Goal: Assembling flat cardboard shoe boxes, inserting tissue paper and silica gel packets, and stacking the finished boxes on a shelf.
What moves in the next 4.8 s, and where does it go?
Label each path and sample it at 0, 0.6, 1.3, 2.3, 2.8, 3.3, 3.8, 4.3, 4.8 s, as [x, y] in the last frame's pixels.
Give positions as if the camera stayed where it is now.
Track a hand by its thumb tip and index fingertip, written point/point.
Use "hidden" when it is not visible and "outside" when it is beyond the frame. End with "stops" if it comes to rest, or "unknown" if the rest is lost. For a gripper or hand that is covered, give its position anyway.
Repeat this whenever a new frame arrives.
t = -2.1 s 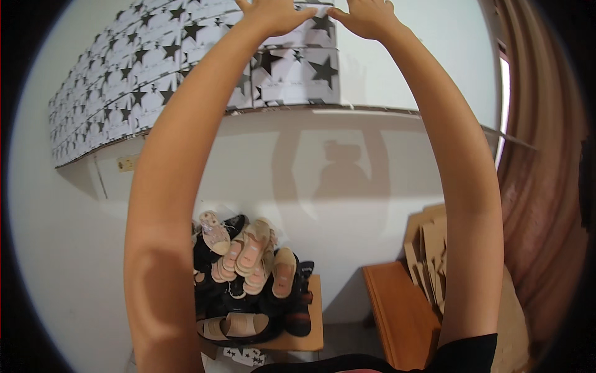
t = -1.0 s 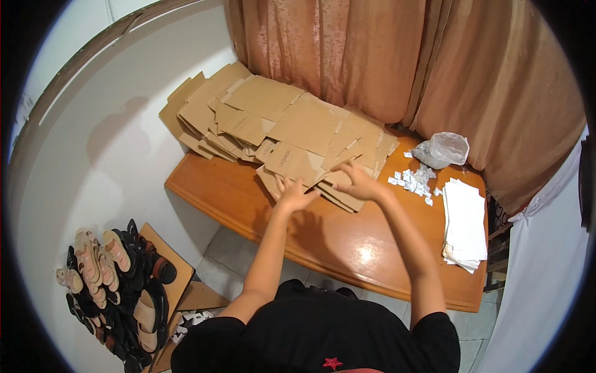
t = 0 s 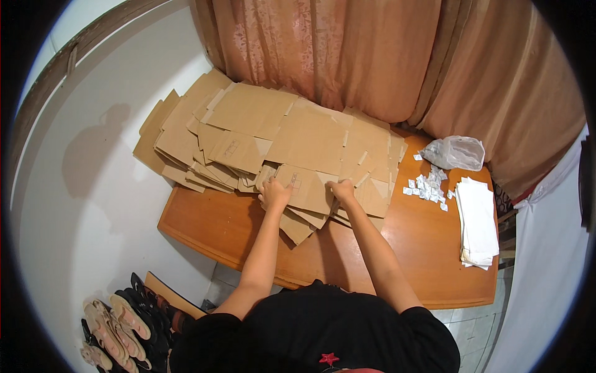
brown cardboard shoe box: [315, 147] [351, 126] [397, 186] [429, 231] [431, 240] [419, 253] [443, 245] [461, 253] [445, 264]
left hand: [294, 186]/[274, 177] [333, 229]/[331, 212] [320, 200]/[328, 185] [357, 215]/[359, 206] [388, 207]/[384, 198] [408, 249]/[402, 224] [450, 244]/[430, 223] [442, 223]/[445, 223] [451, 229]/[448, 220]
right hand: [329, 184]/[335, 187] [376, 148]/[379, 143] [424, 226]/[422, 218] [449, 264]/[441, 252] [453, 273]/[446, 261] [443, 274]/[444, 264] [453, 287]/[452, 274] [457, 292]/[464, 281] [464, 266]/[493, 261]

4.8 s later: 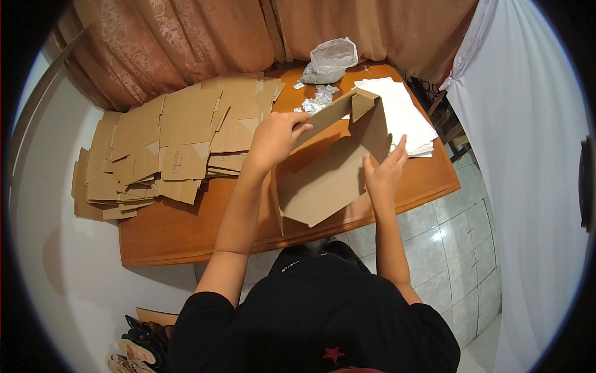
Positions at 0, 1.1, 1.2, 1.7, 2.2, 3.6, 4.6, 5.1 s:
left hand: [311, 126]/[307, 119] [315, 139]/[316, 136] [311, 161]/[312, 156] [322, 196]/[283, 174] [328, 199]/[281, 169] [322, 163]/[330, 153] [324, 184]/[312, 172] [324, 211]/[318, 188]
right hand: [373, 158]/[406, 137] [386, 164]/[387, 154] [387, 161]/[389, 154] [367, 151]/[373, 132] [361, 146]/[357, 132] [351, 166]/[358, 138] [343, 162]/[342, 138] [342, 164]/[343, 139]

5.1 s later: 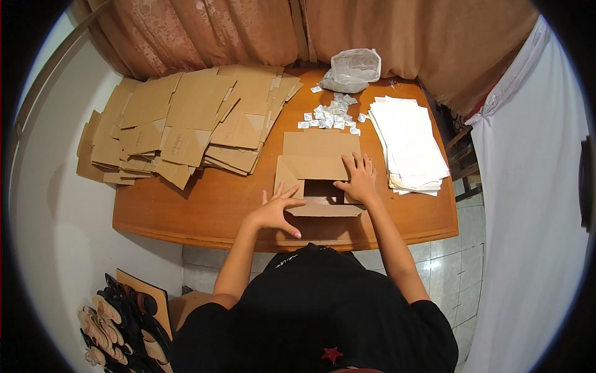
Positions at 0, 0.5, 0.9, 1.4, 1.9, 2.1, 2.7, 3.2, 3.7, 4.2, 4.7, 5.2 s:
brown cardboard shoe box: [320, 180] [320, 179] [321, 181] [319, 180] [302, 157] [313, 137] [317, 173] [326, 168] [336, 170] [326, 172] stops
white tissue paper sheet: [409, 143] [409, 143] [409, 143] [409, 143] [409, 143] [409, 143] [409, 143] [409, 143] [409, 143] [409, 142] [410, 145] [353, 157]
left hand: [303, 230]/[304, 203] [302, 182]/[287, 163] [301, 186]/[285, 164] [294, 209]/[283, 190] [288, 166]/[249, 152] [327, 182]/[292, 153] [323, 202]/[319, 187] [302, 153]/[298, 132] [314, 165]/[305, 144] [385, 172]/[388, 159] [391, 141]/[386, 153] [324, 155]/[327, 152]
right hand: [337, 183]/[345, 156] [343, 174]/[347, 160] [343, 182]/[346, 159] [342, 181]/[347, 159] [345, 166]/[351, 150] [359, 156]/[357, 147] [366, 168]/[364, 165] [368, 171]/[365, 160] [380, 168]/[384, 155] [396, 177]/[397, 174] [398, 173]/[400, 172] [361, 173]/[360, 165]

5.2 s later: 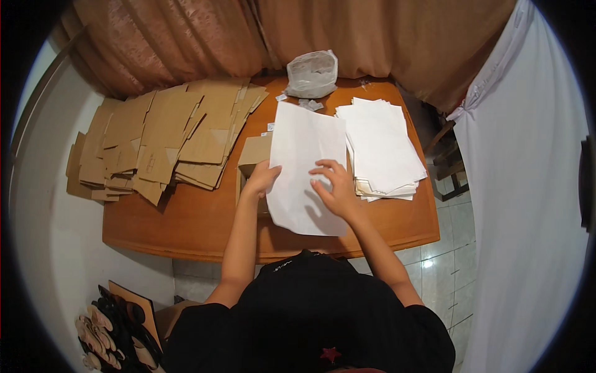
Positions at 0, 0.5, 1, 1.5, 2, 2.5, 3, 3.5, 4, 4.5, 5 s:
white tissue paper sheet: [307, 168] [294, 184] [286, 185] [288, 177] [283, 176] [284, 176] [287, 175] [289, 171] [288, 166] [288, 175] [287, 176]
left hand: [282, 167]/[286, 163] [264, 183]/[254, 165] [280, 188]/[276, 184] [291, 208]/[293, 189] [298, 206]/[300, 191] [295, 207]/[281, 209] [261, 169]/[254, 159] [254, 163]/[253, 161] [252, 165]/[250, 164] [270, 171]/[266, 150] [284, 193]/[272, 160]
right hand: [313, 185]/[313, 176] [299, 171]/[294, 156] [292, 169]/[287, 155] [295, 167]/[291, 151] [294, 168]/[293, 149] [303, 165]/[306, 149] [324, 157]/[337, 154] [320, 154]/[327, 158] [323, 151]/[329, 159] [321, 151]/[332, 150] [307, 165]/[308, 155]

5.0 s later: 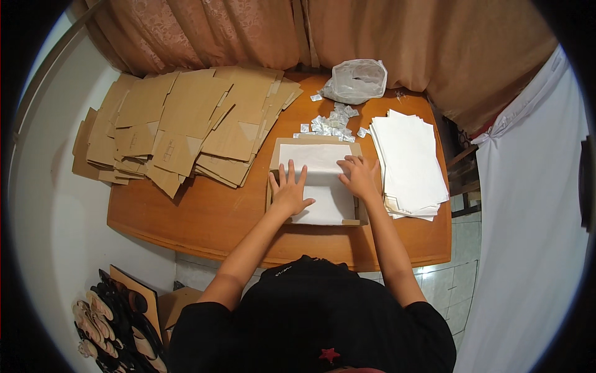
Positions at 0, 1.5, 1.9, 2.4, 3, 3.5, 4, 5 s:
white tissue paper sheet: [319, 184] [316, 184] [320, 185] [321, 184] [322, 182] [319, 196] stops
small silica gel packet: hidden [328, 181] [325, 195] [325, 195] [325, 195] hidden hidden hidden
left hand: [313, 200]/[305, 165] [288, 159]/[277, 152] [298, 162]/[286, 157] [300, 162]/[294, 154] [295, 166]/[291, 151] [283, 184]/[284, 187] [300, 195]/[301, 187] [297, 222]/[273, 191]
right hand: [340, 174]/[341, 164] [329, 182]/[335, 182] [350, 166]/[362, 163] [357, 161]/[360, 158] [363, 165]/[362, 162] [364, 202]/[356, 201] [359, 203]/[354, 205] [373, 149]/[372, 149]

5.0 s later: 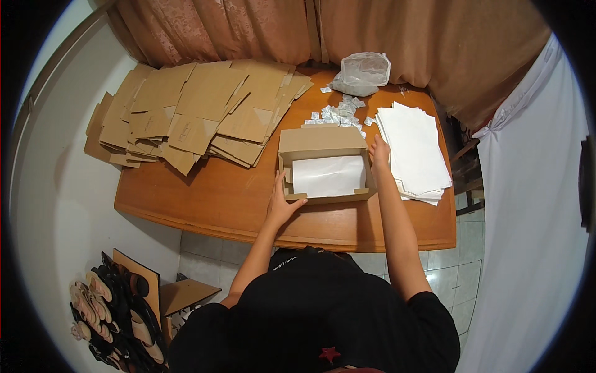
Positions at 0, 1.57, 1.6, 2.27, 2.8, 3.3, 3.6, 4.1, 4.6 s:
brown cardboard shoe box: [326, 171] [322, 168] [321, 167] [315, 179] [315, 175] [315, 179] [301, 184] [158, 225] hidden
left hand: [306, 200]/[284, 171] [298, 182]/[285, 167] [296, 180]/[284, 166] [293, 185]/[280, 183] [297, 181]/[284, 177] [306, 186]/[289, 187] [291, 203]/[282, 196] [157, 256]/[145, 248] unknown
right hand: [376, 134]/[376, 137] [337, 201]/[341, 187] [336, 203]/[340, 188] [343, 187]/[351, 166] [315, 202]/[330, 164] [336, 182]/[348, 163] [331, 200]/[330, 180] [218, 260]/[191, 214] unknown

